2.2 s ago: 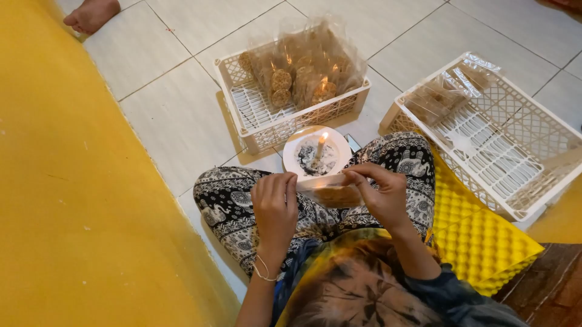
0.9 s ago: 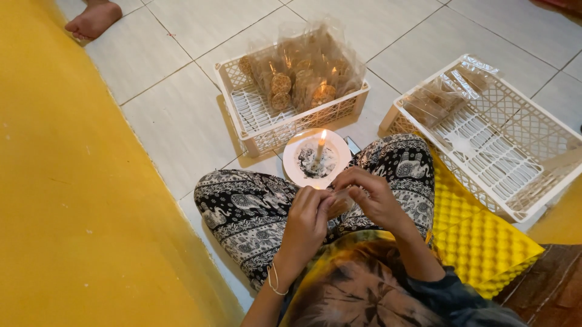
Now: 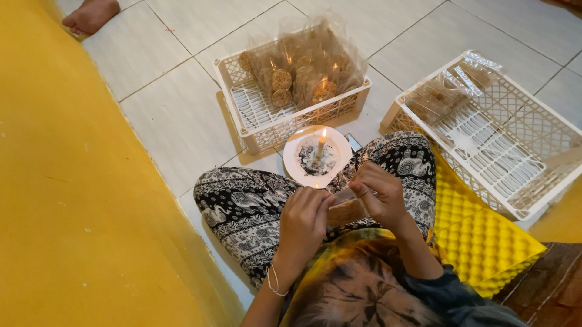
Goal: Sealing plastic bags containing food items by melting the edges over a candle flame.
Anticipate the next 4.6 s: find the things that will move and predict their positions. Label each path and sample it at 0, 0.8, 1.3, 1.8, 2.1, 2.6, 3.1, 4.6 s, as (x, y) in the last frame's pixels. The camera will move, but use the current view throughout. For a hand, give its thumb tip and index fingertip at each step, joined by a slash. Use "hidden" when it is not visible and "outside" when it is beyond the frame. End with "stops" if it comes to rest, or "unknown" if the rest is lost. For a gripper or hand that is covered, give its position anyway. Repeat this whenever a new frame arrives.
clear plastic bag of round crackers: (346, 208) (346, 197) (337, 200) (326, 197) (320, 194) (319, 185) (321, 179) (321, 172)
left hand: (332, 196)/(333, 203) (315, 189)/(316, 199) (299, 184)/(312, 183) (297, 181)/(304, 184) (295, 179)/(302, 182) (298, 163)/(301, 164) (294, 159)/(298, 161) (291, 159)/(296, 161)
right hand: (352, 181)/(351, 198) (365, 170)/(362, 191) (356, 163)/(352, 188) (349, 162)/(337, 183) (336, 176)/(331, 178) (332, 156)/(330, 159) (329, 147)/(327, 151) (325, 145)/(324, 147)

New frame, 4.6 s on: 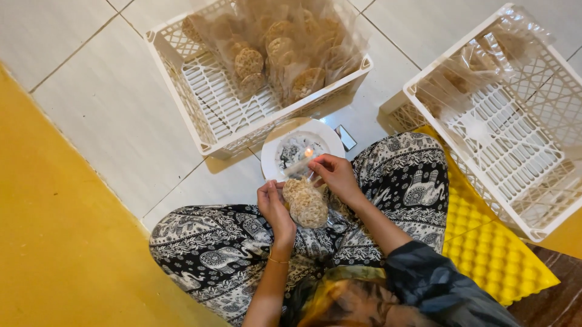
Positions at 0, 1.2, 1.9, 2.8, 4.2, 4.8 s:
left hand: (269, 183)/(275, 182) (267, 182)/(275, 181) (267, 182)/(276, 180) (268, 179)/(276, 179) (282, 178)/(290, 182) (285, 179)/(291, 181)
right hand: (310, 164)/(309, 165) (310, 162)/(309, 164) (311, 162)/(309, 165) (312, 161)/(311, 163) (325, 164)/(322, 164) (326, 166)/(324, 166)

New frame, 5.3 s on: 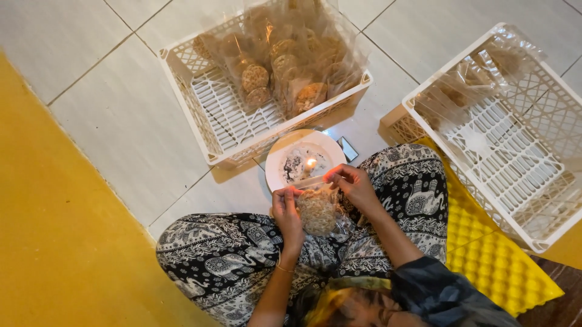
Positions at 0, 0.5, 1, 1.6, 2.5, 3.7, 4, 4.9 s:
clear plastic bag of round crackers: (317, 209) (316, 209) (315, 209) (311, 206) (306, 204) stops
left hand: (288, 189)/(294, 192) (283, 189)/(290, 193) (282, 188)/(289, 192) (279, 188)/(285, 191) (273, 188)/(279, 190) (275, 182)/(282, 185) stops
right hand: (328, 175)/(326, 178) (324, 180)/(321, 184) (324, 176)/(321, 183) (322, 174)/(318, 183) (315, 172)/(312, 181) (318, 170)/(314, 178) (314, 170)/(311, 178) (319, 169)/(315, 176)

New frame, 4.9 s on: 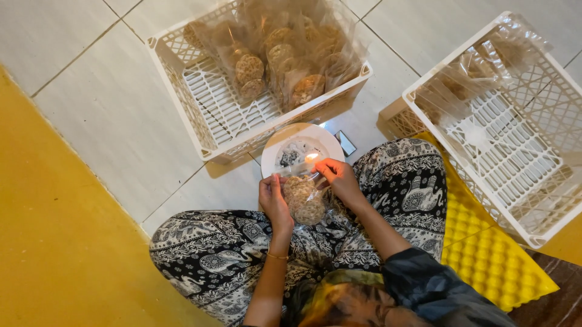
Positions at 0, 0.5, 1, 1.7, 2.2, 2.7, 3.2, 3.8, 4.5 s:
clear plastic bag of round crackers: (304, 196) (307, 196) (311, 199) (313, 200) stops
left hand: (272, 176)/(279, 180) (278, 173)/(282, 177) (281, 178)/(287, 181) (283, 181)/(290, 183) (284, 181)/(291, 184) (282, 183)/(288, 186) (287, 180)/(295, 184) (284, 179)/(291, 182) (282, 179)/(290, 183)
right hand: (317, 164)/(313, 171) (322, 164)/(317, 171) (323, 170)/(320, 169) (322, 172)/(321, 171) (320, 173)/(320, 174) stops

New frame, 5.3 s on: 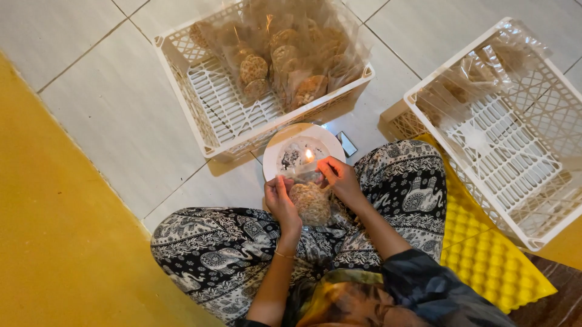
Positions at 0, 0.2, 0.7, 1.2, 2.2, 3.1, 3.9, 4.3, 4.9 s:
clear plastic bag of round crackers: (310, 200) (310, 199) (310, 199) (311, 197) (317, 195) (322, 202) stops
left hand: (277, 176)/(284, 180) (276, 177)/(284, 179) (276, 176)/(283, 180) (278, 175)/(285, 179) (287, 172)/(293, 177) (296, 178)/(300, 183) stops
right hand: (318, 163)/(316, 175) (318, 162)/(315, 172) (319, 161)/(314, 172) (321, 159)/(317, 171) (331, 160)/(325, 170) (327, 173)/(325, 175) (325, 174)/(325, 174) (328, 175)/(326, 174) (331, 169)/(327, 175)

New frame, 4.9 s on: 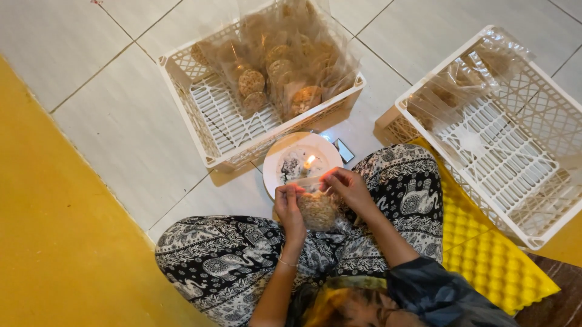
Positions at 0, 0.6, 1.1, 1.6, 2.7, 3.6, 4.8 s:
clear plastic bag of round crackers: (317, 206) (312, 202) (307, 201) (307, 200) (313, 199) (322, 203) (314, 201)
left hand: (290, 185)/(295, 189) (283, 179)/(288, 183) (278, 177)/(283, 182) (279, 175)/(284, 180) (287, 174)/(293, 181) (302, 186)/(306, 192) (292, 181)/(295, 186)
right hand: (326, 176)/(322, 181) (322, 168)/(320, 179) (316, 167)/(315, 178) (317, 165)/(315, 176) (327, 169)/(324, 181) (321, 185)/(322, 182) (324, 178)/(321, 182)

